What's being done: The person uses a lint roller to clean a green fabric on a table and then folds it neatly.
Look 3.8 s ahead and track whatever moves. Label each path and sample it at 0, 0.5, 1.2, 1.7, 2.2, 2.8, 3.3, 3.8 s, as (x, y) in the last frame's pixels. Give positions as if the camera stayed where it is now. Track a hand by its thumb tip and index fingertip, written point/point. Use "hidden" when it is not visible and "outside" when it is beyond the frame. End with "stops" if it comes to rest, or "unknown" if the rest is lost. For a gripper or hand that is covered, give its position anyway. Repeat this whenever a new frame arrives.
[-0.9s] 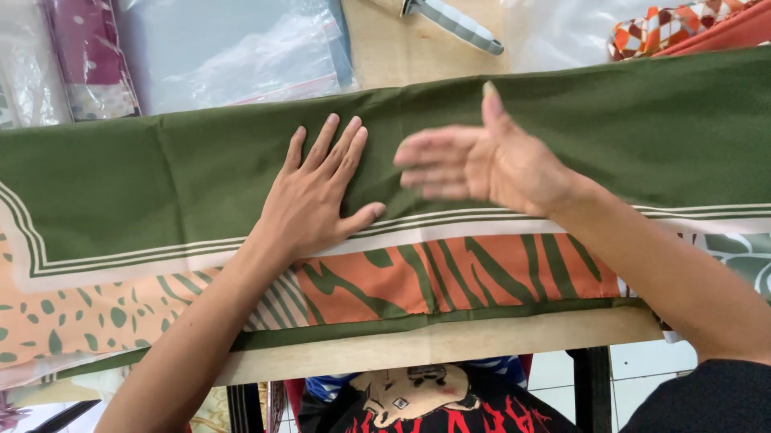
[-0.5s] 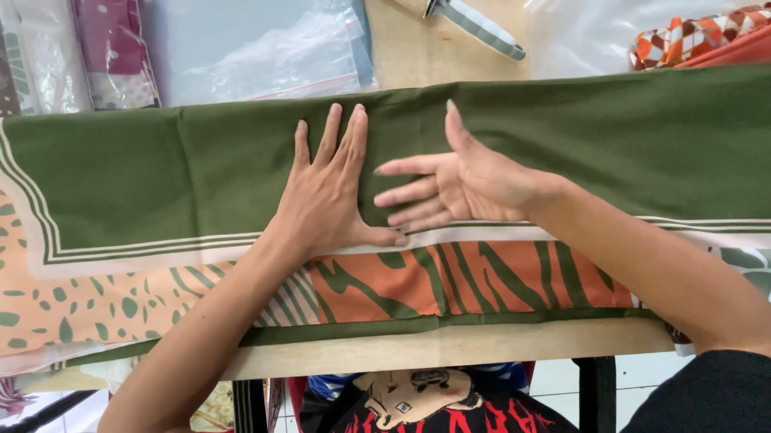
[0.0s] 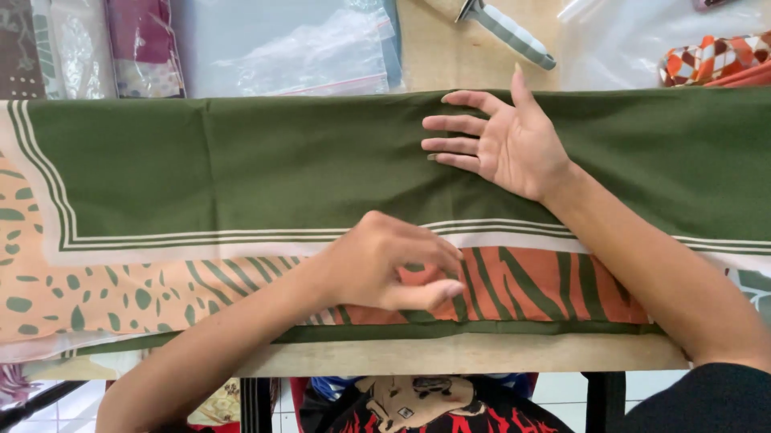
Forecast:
left hand: (461, 288)/(457, 280) (270, 124)/(373, 154) (261, 61)/(305, 80) (283, 221)/(281, 175) (274, 213)/(282, 172) (292, 322)/(300, 314) (280, 332)/(296, 328) (291, 345)/(284, 340)
right hand: (519, 69)/(447, 102) (522, 72)/(448, 101) (518, 77)/(447, 114) (377, 192)/(360, 139) (323, 308)/(304, 229) (439, 324)/(442, 307) (502, 338)/(490, 330) (580, 329)/(572, 324)

